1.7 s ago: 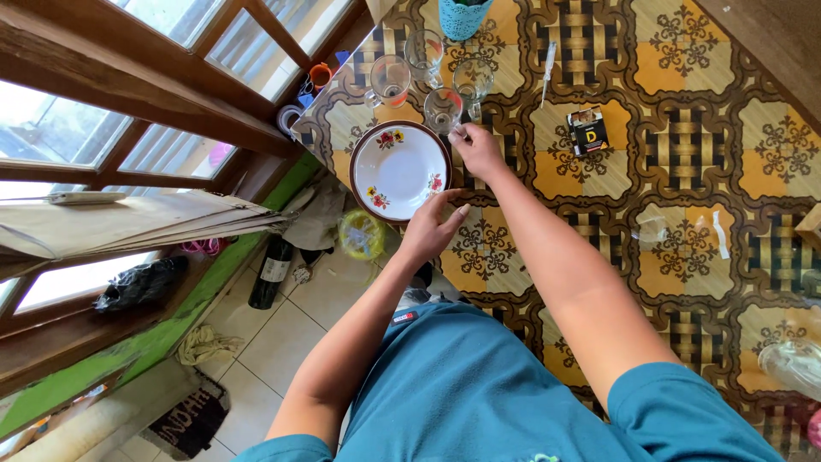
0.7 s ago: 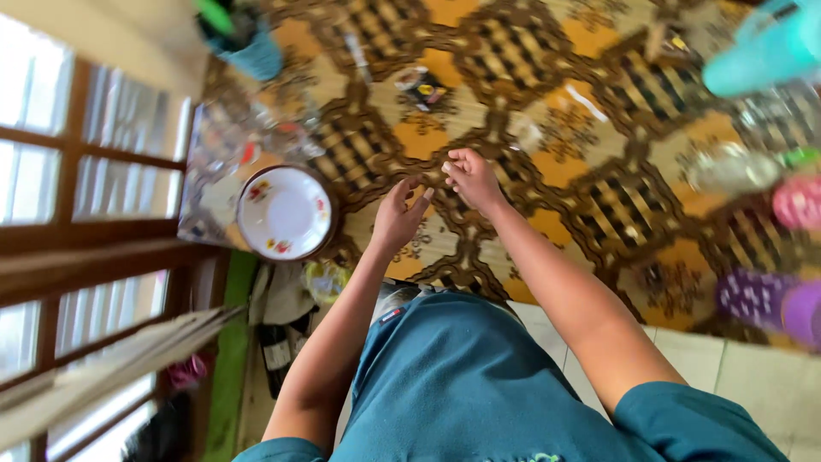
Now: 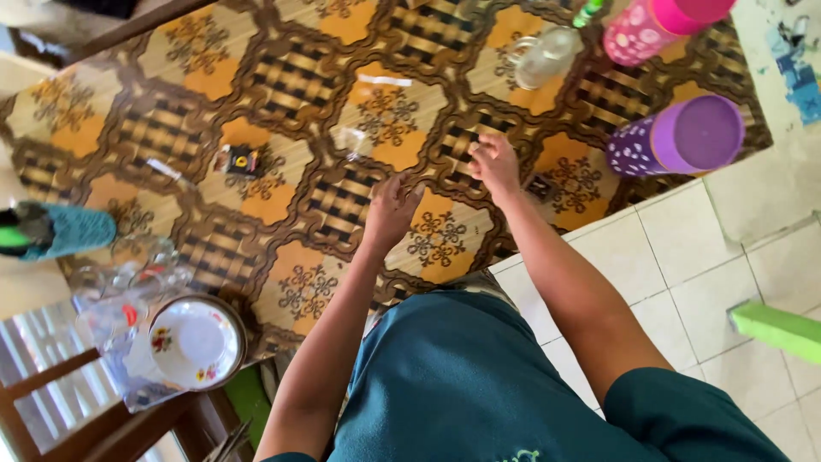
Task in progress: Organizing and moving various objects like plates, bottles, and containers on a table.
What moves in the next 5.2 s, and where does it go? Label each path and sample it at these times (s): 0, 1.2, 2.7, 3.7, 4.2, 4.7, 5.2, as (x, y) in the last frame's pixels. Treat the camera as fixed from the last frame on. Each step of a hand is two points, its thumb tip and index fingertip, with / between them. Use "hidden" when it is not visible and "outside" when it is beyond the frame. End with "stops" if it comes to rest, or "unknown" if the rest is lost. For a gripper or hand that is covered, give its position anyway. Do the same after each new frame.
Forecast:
tall clear glass mug: (546, 58) (541, 56) (280, 261) (186, 324) (173, 324) (132, 313) (132, 313)
black cigarette pack: (239, 159) (239, 159) (239, 159) (239, 159) (239, 159) (239, 159) (249, 213)
left hand: (422, 188)/(410, 172) (470, 150)/(455, 135) (304, 287)/(292, 280) (260, 356)/(251, 347) (261, 354)/(252, 346) (266, 336)/(258, 327) (266, 318)/(257, 309)
right hand: (473, 146)/(480, 138) (516, 71)/(557, 43) (314, 211)/(309, 248) (251, 244)/(255, 284) (253, 237)/(254, 281) (273, 226)/(283, 258) (265, 232)/(248, 203)

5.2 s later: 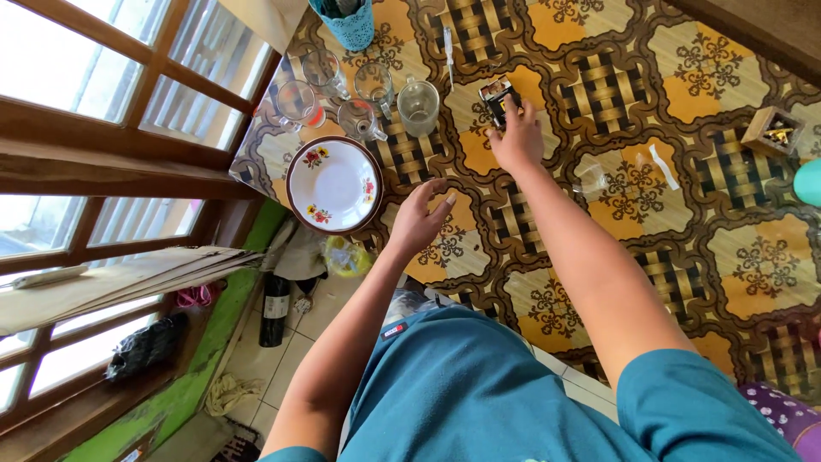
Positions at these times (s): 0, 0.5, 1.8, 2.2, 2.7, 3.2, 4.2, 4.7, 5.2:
black cigarette pack: (500, 103) (500, 82) (519, 56) outside outside outside stops
left hand: (454, 199)/(443, 181) (456, 185)/(445, 167) (464, 67)/(455, 42) (464, 55)/(455, 30) (461, 47)/(452, 20) (455, 47)/(448, 16) (523, 136)/(513, 109) (568, 214)/(566, 184) (631, 276)/(634, 250)
right hand: (491, 129)/(511, 95) (489, 144)/(517, 116) (514, 86)/(537, 62) (479, 21)/outside outside outside (517, 148)/(531, 131) (574, 229)/(590, 217) (646, 290)/(666, 287)

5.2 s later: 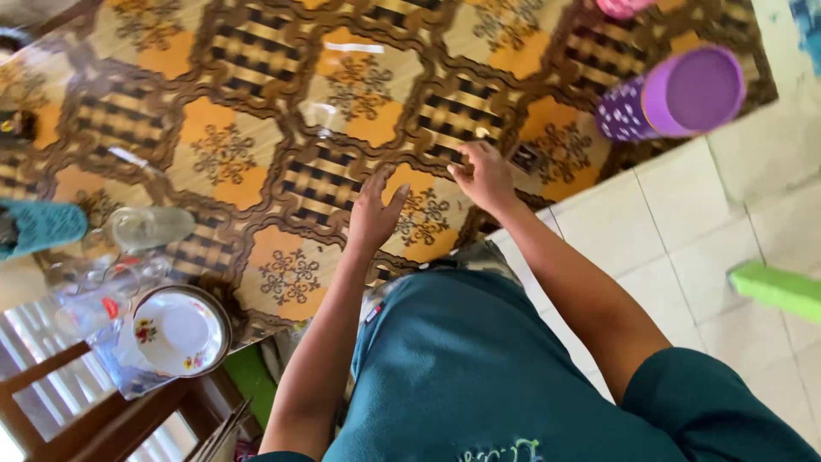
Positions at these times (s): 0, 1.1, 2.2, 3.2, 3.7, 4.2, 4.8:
purple lidded container: (672, 98) (672, 98) (625, 92) (400, 149) (309, 238) (265, 262) (226, 241)
left hand: (406, 188)/(392, 168) (529, 167)/(516, 142) (635, 128)/(623, 71) (395, 216)/(359, 188) (313, 301)/(273, 290) (276, 311)/(239, 303) (313, 299)/(299, 288)
right hand: (450, 166)/(460, 147) (587, 138)/(624, 136) (612, 122)/(666, 97) (408, 178)/(420, 136) (330, 270)/(317, 227) (285, 297)/(275, 250) (301, 282)/(286, 229)

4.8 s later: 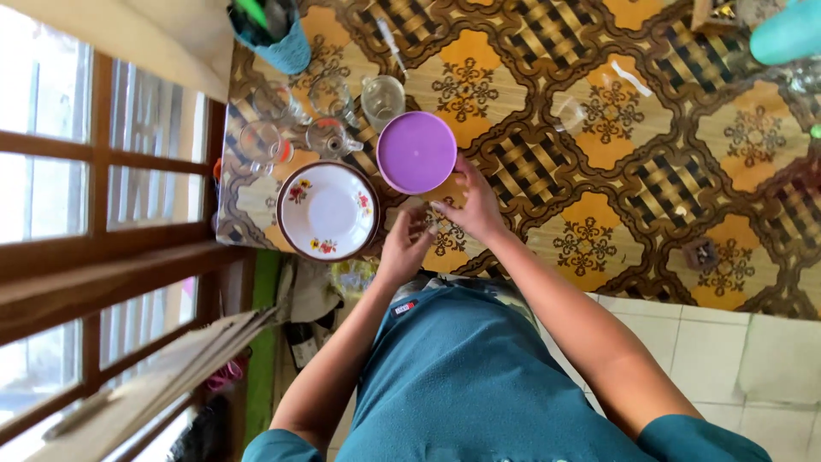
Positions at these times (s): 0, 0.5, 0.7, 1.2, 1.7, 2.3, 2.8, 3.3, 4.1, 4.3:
pink lidded container: outside outside outside outside outside outside outside (769, 181) (608, 147) (563, 154)
left hand: (436, 228)/(424, 210) (490, 214)/(487, 200) (526, 212)/(526, 197) (680, 221)/(667, 205) outside outside outside outside/(819, 159) (618, 175)/(593, 144) (565, 190)/(544, 162)
right hand: (431, 206)/(457, 154) (532, 213)/(535, 203) (585, 219)/(586, 211) (745, 243)/(747, 238) outside outside outside (779, 211)/outside (612, 193)/(671, 148) (565, 201)/(616, 152)

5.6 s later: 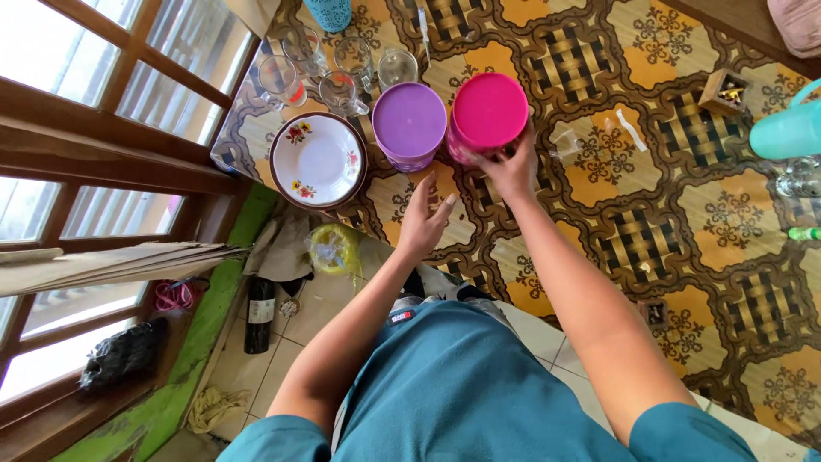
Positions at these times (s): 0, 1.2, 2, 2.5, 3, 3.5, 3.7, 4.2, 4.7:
pink lidded container: (488, 117) (482, 58) stops
turquoise plastic pitcher: (788, 131) (788, 131) (788, 131) (788, 131) (788, 131) (788, 131) outside outside outside
left hand: (454, 198)/(432, 172) (470, 175)/(460, 153) (588, 236)/(591, 206) (631, 233)/(635, 204) (735, 183)/(734, 153) outside/(807, 99) outside/(798, 87) outside (804, 136)/(780, 104)
right hand: (466, 154)/(524, 109) (493, 144)/(526, 120) (613, 273)/(644, 275) (656, 270)/(684, 272) (777, 205)/(816, 206) (809, 149)/outside (800, 144)/outside (800, 149)/outside (777, 157)/outside

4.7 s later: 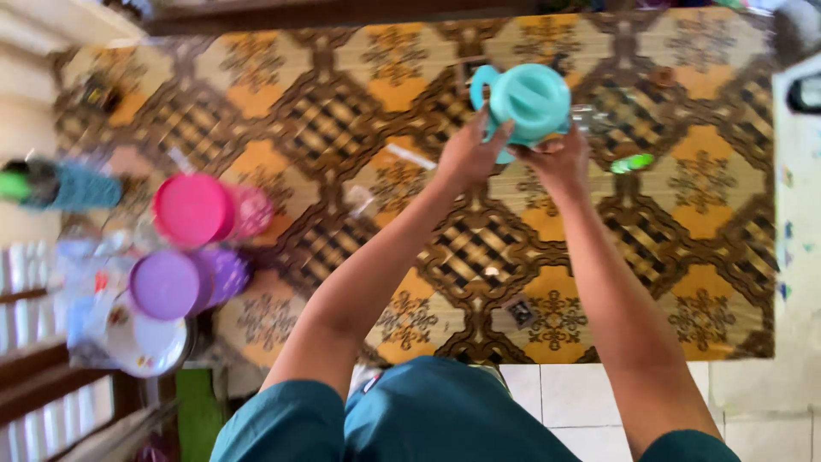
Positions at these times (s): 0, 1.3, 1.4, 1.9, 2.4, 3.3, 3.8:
turquoise plastic pitcher: (525, 108) (161, 158) (151, 163) (146, 171) (139, 140) stops
left hand: (512, 125)/(489, 102) (187, 163)/(194, 179) (176, 168)/(187, 180) (170, 179)/(176, 183) (150, 188)/(122, 166) (384, 286)/(358, 247) (398, 306)/(370, 268)
right hand: (512, 148)/(546, 113) (213, 186)/(217, 146) (207, 190)/(207, 151) (208, 196)/(214, 149) (306, 199)/(316, 165) (450, 267)/(474, 234) (446, 280)/(470, 244)

